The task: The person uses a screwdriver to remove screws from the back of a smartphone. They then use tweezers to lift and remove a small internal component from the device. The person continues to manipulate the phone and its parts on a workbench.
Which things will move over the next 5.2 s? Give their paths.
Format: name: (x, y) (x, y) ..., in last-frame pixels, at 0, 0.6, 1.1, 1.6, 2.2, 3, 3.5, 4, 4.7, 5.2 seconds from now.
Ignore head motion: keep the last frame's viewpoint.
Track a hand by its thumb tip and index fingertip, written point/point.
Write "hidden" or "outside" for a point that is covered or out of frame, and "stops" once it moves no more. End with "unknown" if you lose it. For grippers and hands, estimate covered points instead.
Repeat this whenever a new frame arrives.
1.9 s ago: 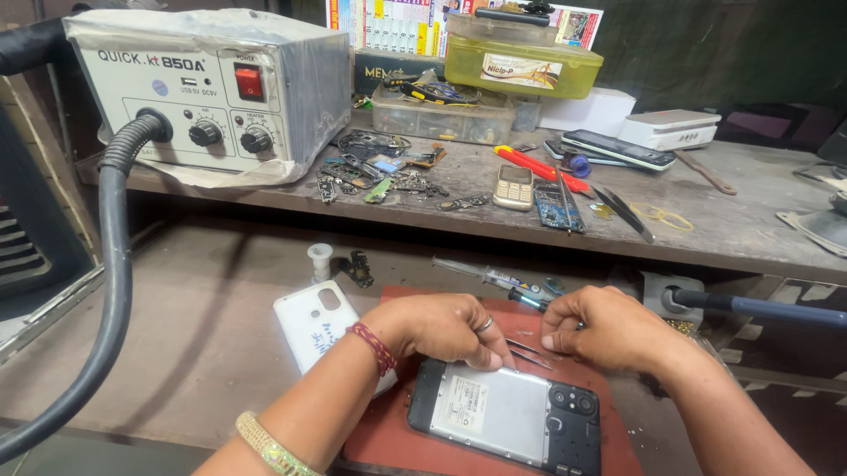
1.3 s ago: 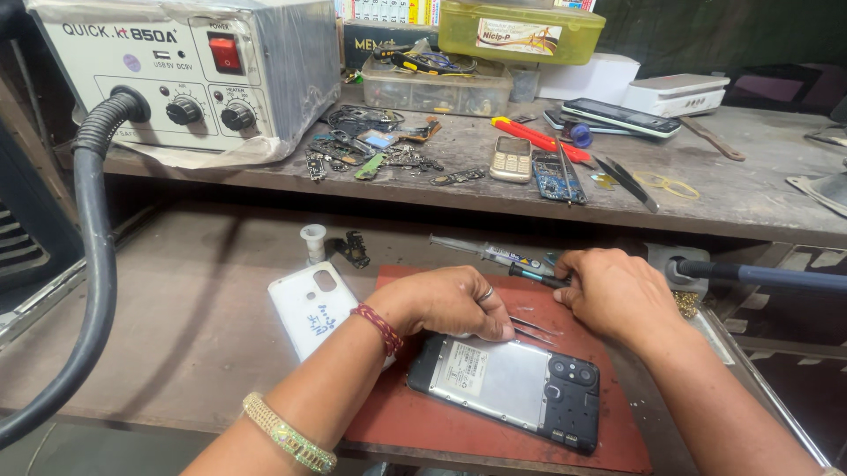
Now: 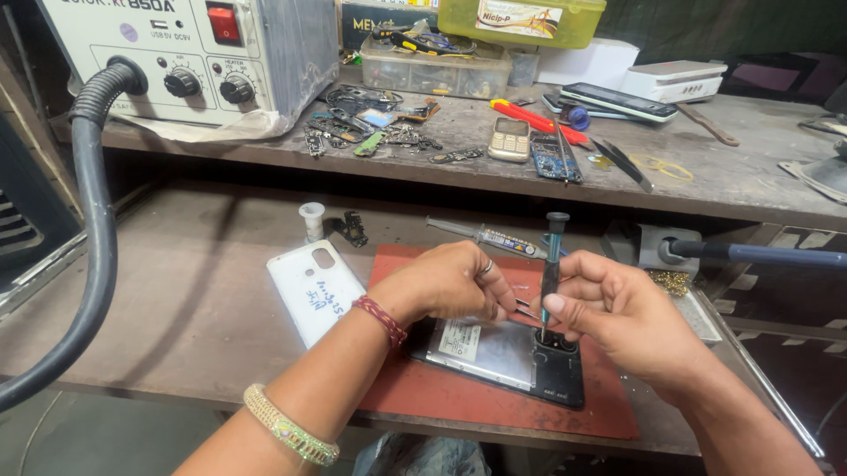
black and teal precision screwdriver: (551, 275) (549, 300) (553, 308) (558, 321) (561, 327) (568, 318) (563, 312) (556, 313) (555, 316) (564, 318)
left hand: (498, 319)/(507, 309) (534, 308)/(551, 285) (551, 298)/(566, 273) (585, 312)/(575, 294) (589, 335)/(587, 310) (599, 326)/(581, 304) (576, 323)/(572, 298) (570, 298)/(582, 294) (586, 325)/(557, 309) (587, 327)/(573, 310)
right hand: (546, 302)/(539, 293) (546, 329)/(533, 311) (550, 333)/(533, 307) (557, 351)/(545, 321) (552, 356)/(544, 339) (548, 337)/(555, 335) (562, 348)/(554, 333) (549, 342)/(536, 321) (546, 340)/(559, 338) (556, 341)/(548, 325)

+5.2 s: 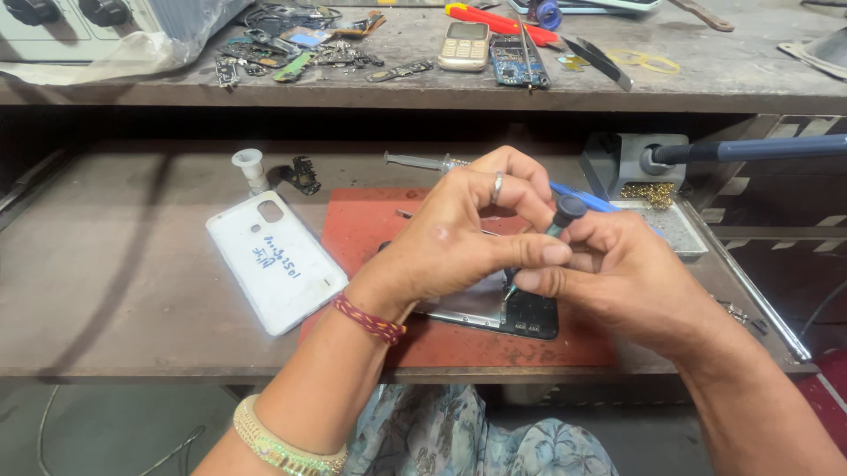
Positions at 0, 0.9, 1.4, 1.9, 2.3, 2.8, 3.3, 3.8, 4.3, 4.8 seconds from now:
black and teal precision screwdriver: (539, 253) (540, 254) (531, 247) (527, 250) (529, 244) (536, 252) (537, 250) (522, 257) (525, 245) (527, 251)
left hand: (562, 260)/(546, 242) (559, 256)/(543, 226) (573, 255)/(520, 223) (559, 252)/(524, 236) (546, 229)/(564, 221) (583, 253)/(516, 255) (544, 227)/(568, 226) (557, 261)/(529, 233) (533, 222)/(553, 220) (572, 263)/(500, 239)
right hand: (533, 279)/(523, 262) (543, 279)/(550, 275) (517, 285)/(519, 275) (528, 294)/(556, 290) (526, 273)/(510, 257) (535, 286)/(562, 280) (527, 282)/(512, 270) (518, 299)/(514, 287) (521, 270)/(497, 213) (520, 288)/(557, 270)

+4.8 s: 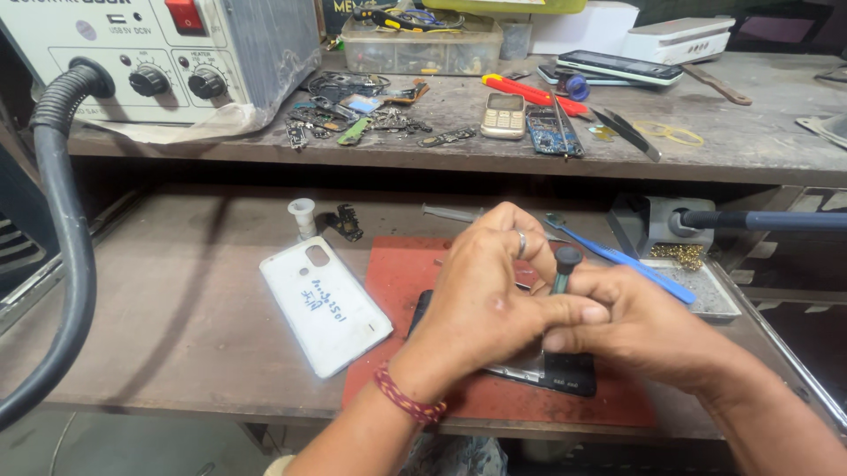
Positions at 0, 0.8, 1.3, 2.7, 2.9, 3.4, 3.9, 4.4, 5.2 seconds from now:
black and teal precision screwdriver: (553, 304) (551, 300) (557, 300) (551, 308) (554, 309) (559, 299) (537, 297) (551, 298) (536, 306)
left hand: (598, 321)/(530, 294) (566, 306)/(552, 291) (601, 321)/(535, 300) (552, 291)/(573, 291) (565, 307)/(564, 294) (589, 300)/(593, 277) (562, 313)/(518, 291) (544, 276)/(573, 275) (571, 323)/(529, 279)
right hand: (545, 339)/(580, 323) (562, 320)/(554, 321) (553, 330)/(554, 331) (549, 331)/(516, 305) (569, 333)/(538, 324) (555, 329)/(548, 328) (546, 337)/(549, 330) (543, 331)/(522, 326) (533, 340)/(523, 335)

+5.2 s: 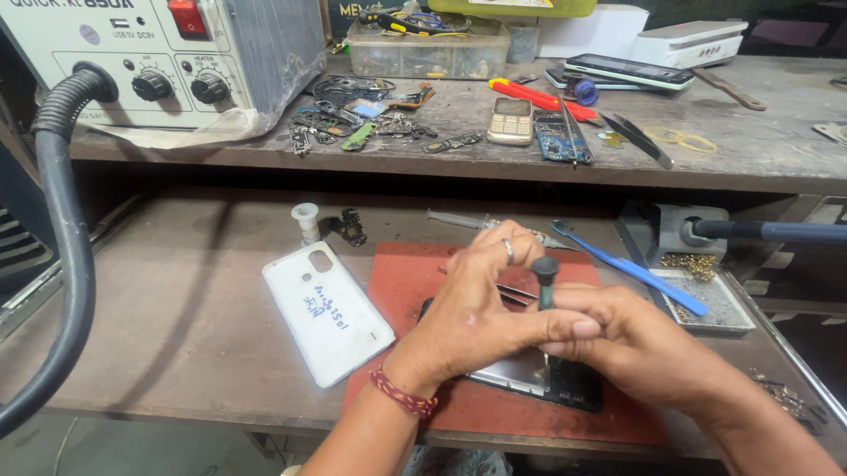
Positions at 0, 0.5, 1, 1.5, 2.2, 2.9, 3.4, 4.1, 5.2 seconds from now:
black and teal precision screwdriver: (545, 315) (547, 315) (553, 307) (565, 316) (563, 314) (553, 307) (566, 317) (582, 315) (565, 317)
left hand: (582, 334)/(538, 287) (570, 324)/(571, 312) (571, 305)/(581, 279) (594, 332)/(567, 301) (564, 301)/(593, 301) (595, 325)/(529, 292) (583, 332)/(577, 312) (586, 309)/(608, 292) (584, 319)/(589, 305)
right hand: (541, 350)/(531, 344) (559, 342)/(529, 343) (557, 329)/(537, 320) (573, 344)/(578, 338) (560, 347)/(532, 327) (544, 347)/(568, 348) (563, 338)/(558, 345) (562, 352)/(537, 305) (563, 335)/(590, 341)

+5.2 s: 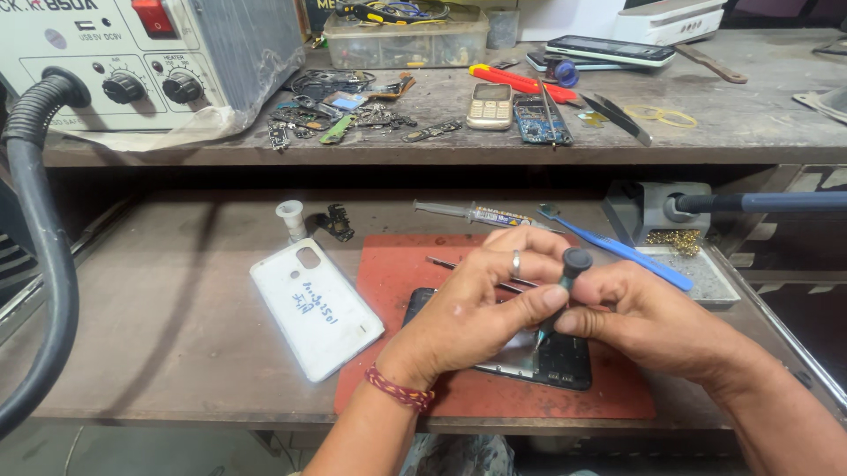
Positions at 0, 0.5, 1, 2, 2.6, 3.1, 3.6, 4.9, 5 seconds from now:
black and teal precision screwdriver: (556, 303) (539, 301) (541, 296) (545, 303) (546, 294) (532, 293) (547, 293) (543, 294) (557, 296)
left hand: (572, 303)/(577, 289) (580, 316)/(508, 292) (554, 283)/(565, 276) (566, 315)/(549, 285) (560, 290)/(555, 259) (558, 304)/(546, 282) (564, 286)/(537, 270) (588, 314)/(520, 286) (580, 310)/(535, 291)
right hand: (556, 321)/(584, 326) (542, 330)/(537, 333) (544, 315)/(515, 287) (557, 312)/(569, 310) (549, 324)/(528, 319) (542, 325)/(509, 307) (541, 328)/(520, 312) (534, 330)/(535, 328) (546, 327)/(536, 319)

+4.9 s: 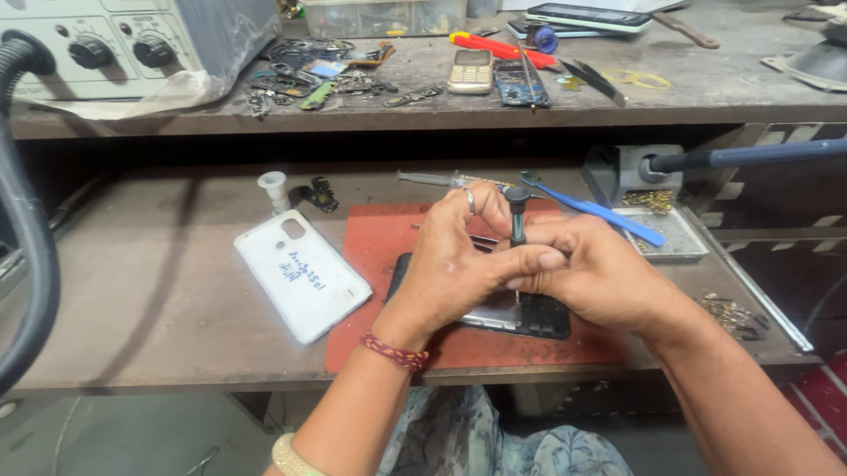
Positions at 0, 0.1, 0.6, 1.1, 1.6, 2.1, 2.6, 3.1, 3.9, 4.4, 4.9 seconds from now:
left hand: (558, 261)/(495, 239) (550, 256)/(509, 242) (530, 250)/(525, 249) (560, 248)/(486, 236) (530, 226)/(543, 221) (549, 248)/(498, 237) (527, 232)/(542, 230) (534, 239)/(511, 231) (528, 260)/(528, 250) (547, 251)/(518, 237) (552, 272)/(502, 266)
right hand: (509, 284)/(511, 282) (520, 280)/(512, 274) (522, 280)/(499, 276) (510, 283)/(530, 281) (529, 271)/(497, 243) (516, 278)/(523, 281) (526, 274)/(503, 270) (539, 231)/(520, 221) (544, 233)/(523, 226) (550, 231)/(531, 226) (544, 241)/(526, 231)

